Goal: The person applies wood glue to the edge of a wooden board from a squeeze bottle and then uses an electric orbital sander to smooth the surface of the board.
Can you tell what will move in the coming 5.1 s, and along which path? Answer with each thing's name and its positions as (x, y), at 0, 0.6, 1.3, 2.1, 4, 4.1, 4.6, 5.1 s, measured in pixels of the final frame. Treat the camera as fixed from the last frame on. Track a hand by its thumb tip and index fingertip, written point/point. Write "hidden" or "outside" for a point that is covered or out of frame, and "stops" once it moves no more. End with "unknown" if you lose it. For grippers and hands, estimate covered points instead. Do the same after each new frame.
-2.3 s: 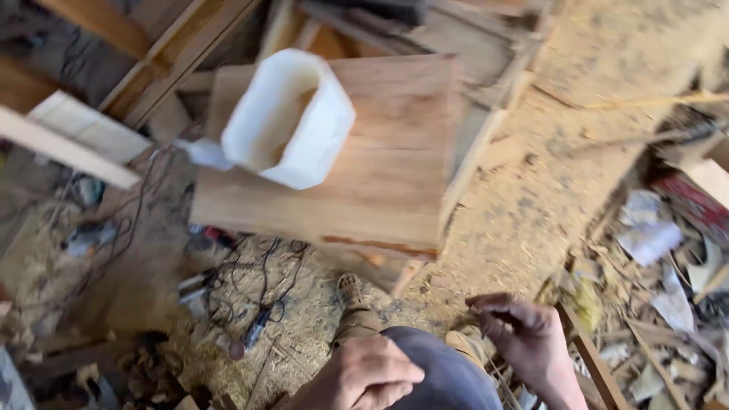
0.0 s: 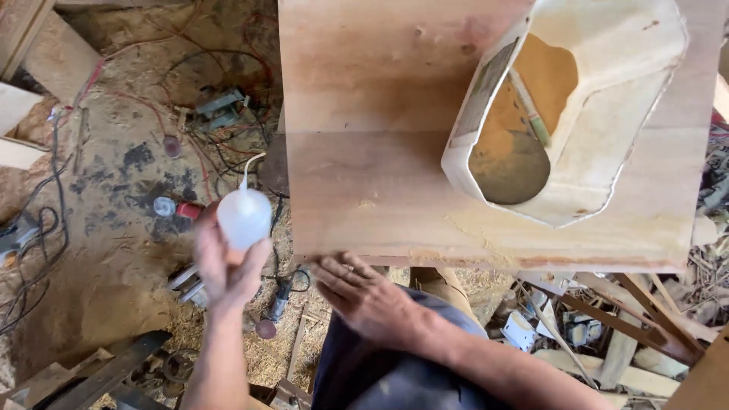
white plastic glue squeeze bottle: (244, 218) (336, 320) (320, 315) (282, 325) (246, 323) (240, 334) (205, 336) (202, 334)
left hand: (271, 242)/(235, 207) (333, 336)/(323, 292) (323, 325)/(311, 287) (298, 333)/(282, 296) (242, 343)/(239, 315) (242, 351)/(233, 321) (216, 352)/(215, 314) (211, 353)/(212, 314)
right hand: (335, 323)/(316, 297) (443, 305)/(439, 293) (452, 296)/(449, 287) (480, 294)/(478, 285) (507, 38)/(493, 23) (488, 65)/(476, 56) (500, 239)/(495, 248) (367, 302)/(382, 236)

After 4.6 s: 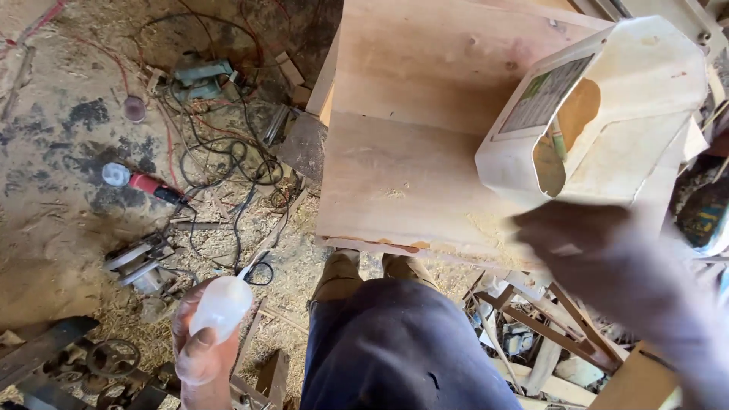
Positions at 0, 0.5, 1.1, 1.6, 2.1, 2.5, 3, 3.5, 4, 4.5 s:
white plastic glue squeeze bottle: (221, 309) (218, 309) (206, 314) (245, 298) (351, 295) (334, 292) (287, 302) (303, 298) (353, 288) (341, 256)
left hand: (207, 333)/(206, 292) (202, 334)/(201, 293) (189, 336)/(192, 297) (234, 317)/(231, 276) (352, 306)/(346, 267) (338, 301)/(327, 263) (297, 309)/(282, 272) (307, 312)/(296, 273) (349, 297)/(344, 262) (331, 282)/(321, 214)
right hand: (530, 231)/(526, 239) (371, 290)/(396, 225) (354, 269)/(349, 221) (367, 268)/(364, 226) (497, 272)/(555, 261) (511, 273)/(561, 260) (510, 268)/(556, 254) (508, 270)/(552, 253) (518, 275)/(559, 257) (523, 280)/(569, 258)

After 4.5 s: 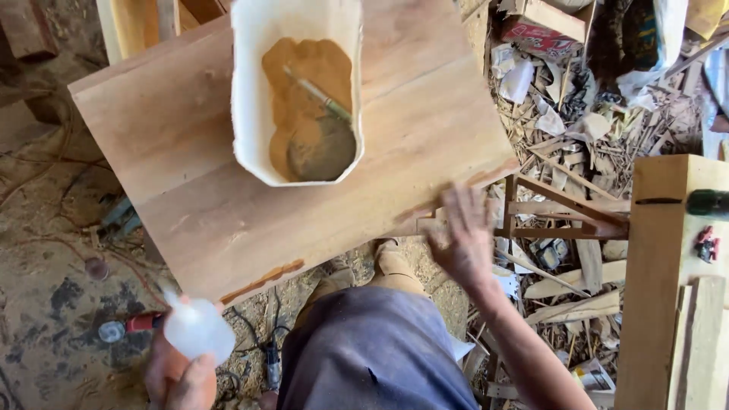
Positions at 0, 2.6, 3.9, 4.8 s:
white plastic glue squeeze bottle: (198, 330) hidden (227, 160) (227, 160)
grey electric sander with orange-rimmed disc: (272, 374) (259, 365) (438, 281) (367, 296)
left hand: (211, 354)/(178, 299) (270, 356)/(281, 354) (186, 265)/(185, 264) (212, 205)/(153, 175)
right hand: (423, 230)/(442, 187) (266, 308)/(260, 293) (344, 358)/(353, 331) (269, 357)/(289, 327)

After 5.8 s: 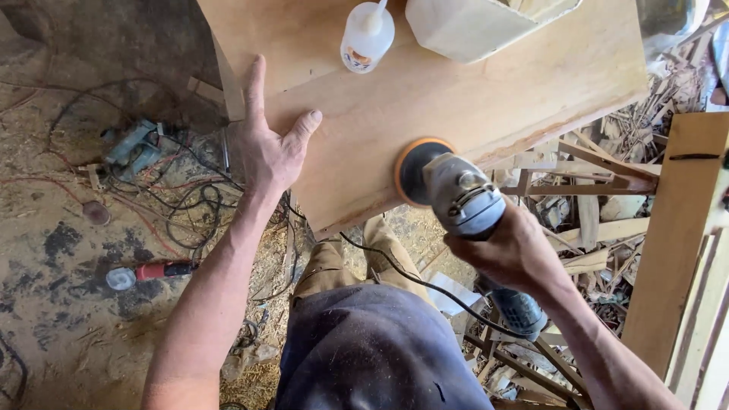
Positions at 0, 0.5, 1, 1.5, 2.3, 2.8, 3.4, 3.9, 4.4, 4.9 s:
grey electric sander with orange-rimmed disc: (469, 211) (387, 240) (417, 237) (491, 212) (629, 166) (685, 133) (641, 143) (606, 150) (510, 186) (379, 246)
left hand: (315, 108)/(252, 61) (312, 109)/(255, 61) (311, 109)/(259, 57) (309, 106)/(263, 52) (311, 116)/(270, 66) (309, 119)/(269, 68) (308, 120)/(269, 67) (310, 119)/(270, 66) stops
right hand: (452, 240)/(459, 218) (382, 269)/(391, 233) (406, 276)/(433, 244) (469, 244)/(488, 224) (587, 183)/(595, 183) (652, 143)/(657, 149) (609, 163)/(615, 162) (571, 178)/(577, 170) (490, 220)/(506, 198) (380, 289)/(401, 249)

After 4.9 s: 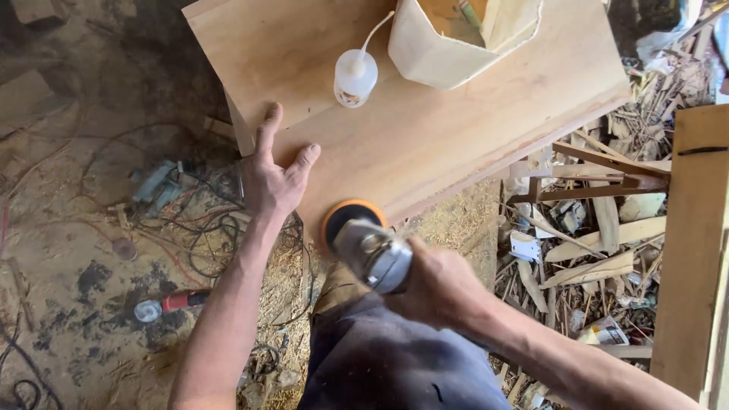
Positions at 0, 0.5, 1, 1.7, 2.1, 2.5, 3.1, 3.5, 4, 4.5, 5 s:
grey electric sander with orange-rimmed disc: (383, 262) (481, 227) (438, 233) (461, 233) (563, 192) (641, 155) (680, 142) (673, 143) (544, 220) (578, 198) (607, 181)
left hand: (313, 145)/(276, 105) (310, 143)/(273, 104) (309, 142)/(273, 105) (312, 142)/(276, 102) (309, 149)/(274, 107) (311, 155)/(275, 113) (303, 157)/(270, 117) (302, 159)/(269, 118) stops
right hand: (386, 303)/(404, 263) (461, 268)/(475, 246) (417, 272)/(431, 248) (439, 268)/(462, 245) (535, 223)/(546, 209) (613, 175)/(614, 170) (646, 162)/(647, 158) (642, 169)/(642, 162) (549, 246)/(554, 206) (572, 230)/(568, 211) (588, 212)/(588, 201)

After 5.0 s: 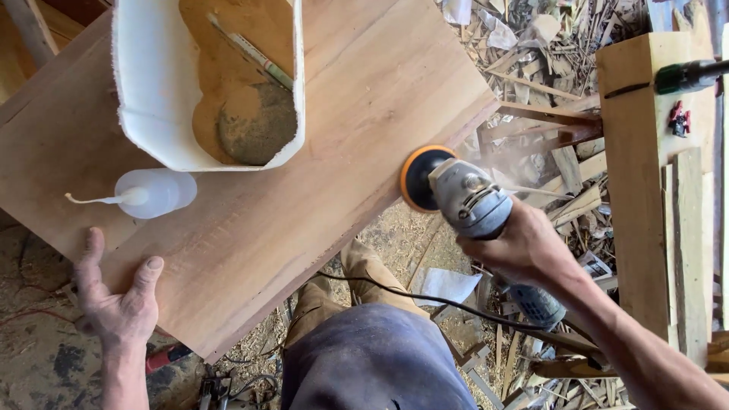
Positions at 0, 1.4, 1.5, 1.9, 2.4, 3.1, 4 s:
grey electric sander with orange-rimmed disc: (480, 212) (519, 157) (502, 164) (460, 190) (439, 210) (396, 249) (254, 368)
left hand: (155, 262)/(97, 236) (157, 265)/(101, 237) (156, 264)/(101, 237) (159, 262)/(101, 234) (160, 261)/(101, 234) (165, 250)/(96, 226) (159, 245)/(100, 225)
right hand: (463, 253)/(468, 234) (496, 185)/(497, 176) (481, 193)/(483, 187) (447, 221)/(457, 221) (426, 240)/(438, 236) (381, 289)/(400, 258) (256, 400)/(267, 350)

